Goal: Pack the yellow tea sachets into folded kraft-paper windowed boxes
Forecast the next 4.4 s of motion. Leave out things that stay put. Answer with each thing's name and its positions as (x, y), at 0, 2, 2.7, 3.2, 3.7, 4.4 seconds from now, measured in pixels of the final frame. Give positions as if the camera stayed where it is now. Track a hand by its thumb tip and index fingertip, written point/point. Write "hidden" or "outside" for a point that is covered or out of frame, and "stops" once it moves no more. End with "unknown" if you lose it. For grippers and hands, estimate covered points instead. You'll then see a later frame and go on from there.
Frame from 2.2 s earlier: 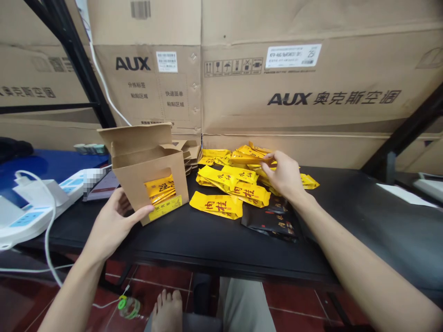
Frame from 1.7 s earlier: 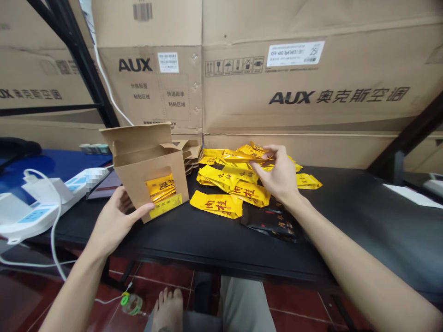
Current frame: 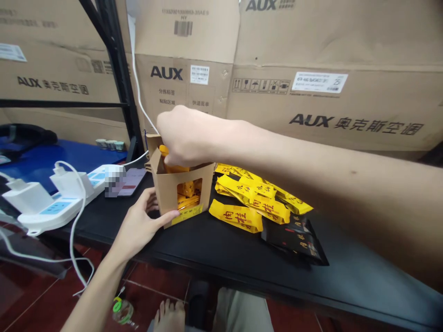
right hand: (172, 155)/(172, 152) (270, 173)/(275, 173) (283, 178)/(282, 181) (280, 181)/(279, 177) (282, 168)/(278, 167) (274, 174)/(273, 172)

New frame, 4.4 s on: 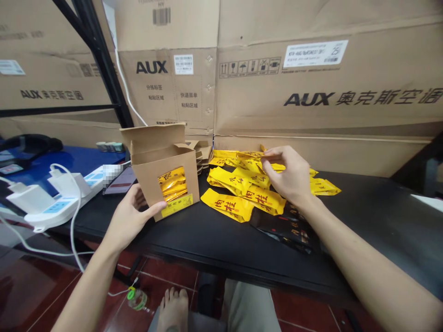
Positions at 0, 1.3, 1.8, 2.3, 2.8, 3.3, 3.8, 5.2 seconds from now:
yellow tea sachet: (255, 155) (192, 126) (161, 158) hidden hidden hidden hidden hidden
yellow tea sachet: hidden hidden hidden hidden hidden (270, 153) hidden (261, 168)
right hand: (264, 160)/(264, 158) (192, 120)/(192, 115) (163, 147)/(163, 155) (166, 159)/(162, 162) (156, 161)/(156, 167) (253, 139)/(256, 144) unknown

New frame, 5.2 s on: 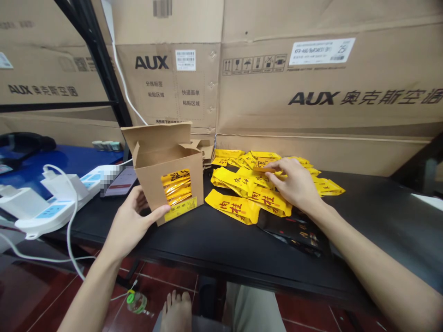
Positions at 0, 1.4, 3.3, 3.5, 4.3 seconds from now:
yellow tea sachet: (267, 169) (263, 160) hidden hidden hidden
right hand: (267, 173)/(264, 171) (274, 164)/(276, 162) unknown

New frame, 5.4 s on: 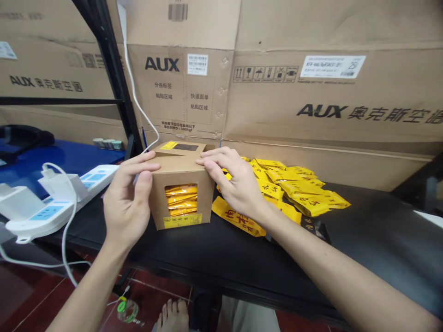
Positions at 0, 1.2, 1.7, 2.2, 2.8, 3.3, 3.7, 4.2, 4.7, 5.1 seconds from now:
kraft-paper windowed box: (181, 190) (362, 161) (358, 188) (327, 181) (370, 194) stops
kraft-paper windowed box: (180, 148) (180, 148) (180, 148) (180, 148) (181, 152) (236, 150) (276, 175) (268, 170) stops
left hand: (149, 169)/(159, 166) (171, 203)/(167, 197) (176, 206)/(168, 199) (181, 209)/(173, 203) (190, 163)/(191, 154) (231, 167)/(259, 162) (261, 200)/(270, 184) (235, 176)/(228, 161) stops
right hand: (204, 162)/(195, 167) (387, 158)/(408, 163) (370, 188)/(389, 197) (341, 182)/(346, 185) (299, 171)/(298, 165) (295, 174)/(281, 171) (292, 181)/(286, 170) (290, 180)/(289, 171) stops

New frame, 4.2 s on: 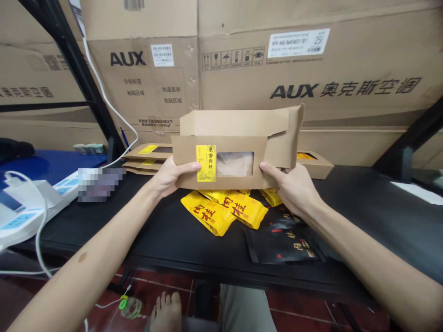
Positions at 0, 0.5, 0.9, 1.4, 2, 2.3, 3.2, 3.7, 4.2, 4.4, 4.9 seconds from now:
kraft-paper windowed box: (235, 155) (234, 155) (234, 155) (234, 154) (247, 147) (248, 135) (232, 134) (243, 147) (240, 150) (235, 148) (239, 152)
left hand: (203, 164)/(200, 151) (202, 164)/(200, 152) (203, 164)/(201, 152) (202, 163)/(200, 149) (205, 153)/(213, 154) (198, 149)/(212, 147) (210, 154)/(203, 126) (212, 159)/(220, 136) (222, 173)/(220, 143) (217, 170)/(214, 141) (217, 172)/(219, 138)
right hand: (257, 162)/(260, 155) (257, 163)/(260, 156) (258, 163)/(259, 156) (262, 159)/(260, 154) (254, 180)/(247, 151) (262, 161)/(254, 157) (251, 177)/(250, 148) (260, 169)/(264, 141) (263, 170)/(259, 146) (252, 182)/(249, 155) (259, 174)/(257, 161)

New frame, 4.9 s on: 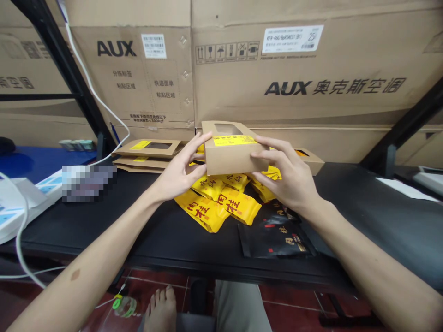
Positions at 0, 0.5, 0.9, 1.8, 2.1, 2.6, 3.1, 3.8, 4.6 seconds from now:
kraft-paper windowed box: (233, 148) (234, 148) (232, 147) (228, 148) (228, 147) (231, 144) (207, 130) (130, 175) (133, 175)
left hand: (211, 168)/(212, 133) (213, 179)/(216, 138) (218, 179)/(214, 142) (218, 178)/(208, 138) (216, 175)/(207, 139) (213, 171)/(204, 137) (203, 146)/(192, 138) (144, 195)/(126, 177) (138, 190)/(124, 177)
right hand: (253, 170)/(250, 157) (251, 171)/(253, 164) (252, 169)/(251, 163) (249, 171)/(247, 166) (249, 170)/(246, 168) (246, 171)/(261, 133) (247, 172)/(241, 154) (241, 178)/(239, 176) (243, 175)/(241, 177)

